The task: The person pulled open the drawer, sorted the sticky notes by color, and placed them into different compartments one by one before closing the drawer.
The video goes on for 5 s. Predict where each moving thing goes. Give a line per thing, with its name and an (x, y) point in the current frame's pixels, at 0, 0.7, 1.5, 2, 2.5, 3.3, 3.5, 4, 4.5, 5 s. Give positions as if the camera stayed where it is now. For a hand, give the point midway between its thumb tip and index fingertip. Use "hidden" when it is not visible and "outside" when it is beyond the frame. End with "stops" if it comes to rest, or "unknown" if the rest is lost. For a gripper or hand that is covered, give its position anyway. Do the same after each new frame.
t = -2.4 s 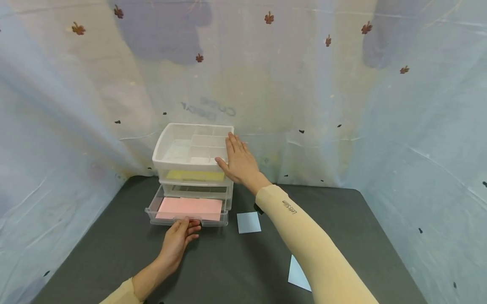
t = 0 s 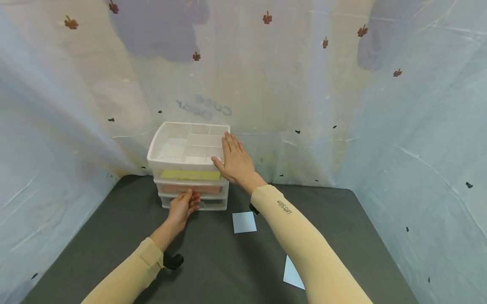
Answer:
clear plastic drawer with dividers: (195, 204) (195, 204) (195, 204) (194, 203) (193, 204) (194, 207) (193, 208) (192, 214) (189, 219) (188, 221)
left hand: (190, 191) (184, 205) (189, 206) (190, 204) (191, 205) (190, 210) (190, 213) (187, 219) (185, 228) (184, 233)

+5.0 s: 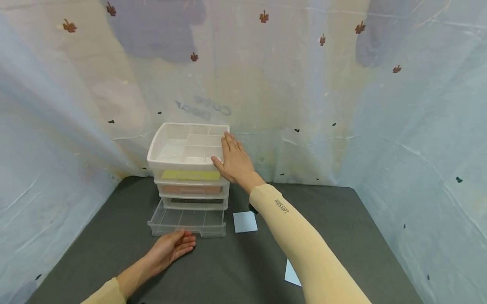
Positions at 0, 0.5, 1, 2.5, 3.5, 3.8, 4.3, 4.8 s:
left hand: (185, 233) (184, 236) (186, 236) (236, 207) (198, 158) (171, 151) (153, 152) (156, 153)
right hand: (213, 146) (213, 146) (213, 146) (235, 151) (251, 201) (246, 208) (245, 214) (244, 216)

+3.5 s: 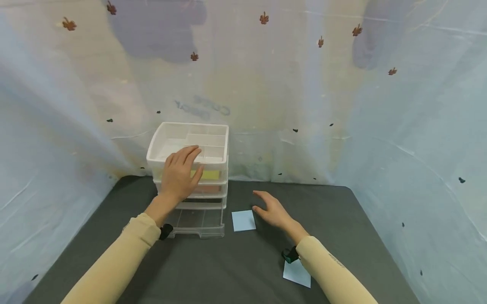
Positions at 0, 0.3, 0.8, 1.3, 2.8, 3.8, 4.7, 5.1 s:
light blue sticky note: (243, 220) (243, 220) (243, 220) (243, 220) (247, 212) (213, 202) (183, 212) (176, 216)
left hand: (198, 157) (170, 150) (153, 151) (155, 152) unknown
right hand: (250, 200) (245, 207) (244, 213) (243, 215) (252, 207) (218, 198) (186, 207) (178, 211)

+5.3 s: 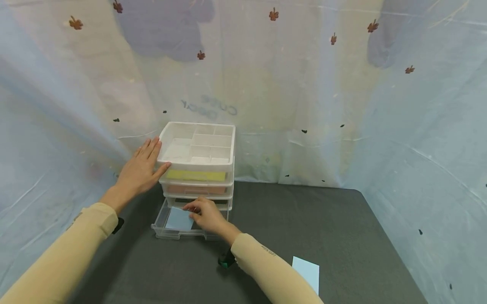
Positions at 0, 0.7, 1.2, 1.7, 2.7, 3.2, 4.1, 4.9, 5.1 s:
light blue sticky note: (307, 273) (307, 273) (307, 273) (307, 273) (307, 273) (307, 273) (307, 273) (316, 281) (314, 281)
right hand: (182, 214) (182, 214) (182, 213) (183, 215) (223, 214) (255, 224) (303, 249) (306, 266) (305, 269)

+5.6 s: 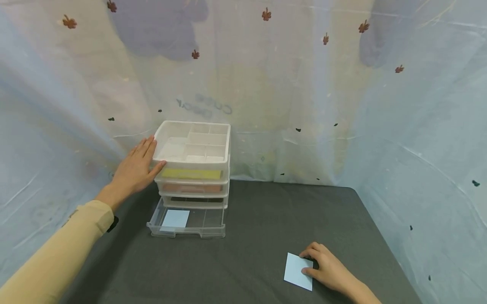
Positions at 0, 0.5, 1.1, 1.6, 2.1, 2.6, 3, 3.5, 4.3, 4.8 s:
light blue sticky note: (298, 271) (299, 272) (299, 274) (295, 266) (284, 244) (271, 224) (262, 213) (250, 204) (226, 202) (215, 205)
right hand: (298, 267) (298, 267) (300, 262) (297, 254) (290, 235) (279, 217) (272, 206) (260, 197) (235, 196) (222, 198)

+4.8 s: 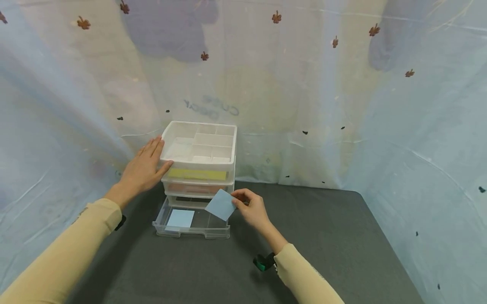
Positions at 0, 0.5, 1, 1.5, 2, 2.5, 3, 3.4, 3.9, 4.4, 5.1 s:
light blue sticky note: (221, 205) (210, 211) (205, 217) (206, 220) stops
right hand: (228, 199) (213, 203) (206, 210) (204, 213) (205, 212) (206, 212) (206, 214) (203, 216) (201, 215) (190, 229) (188, 237)

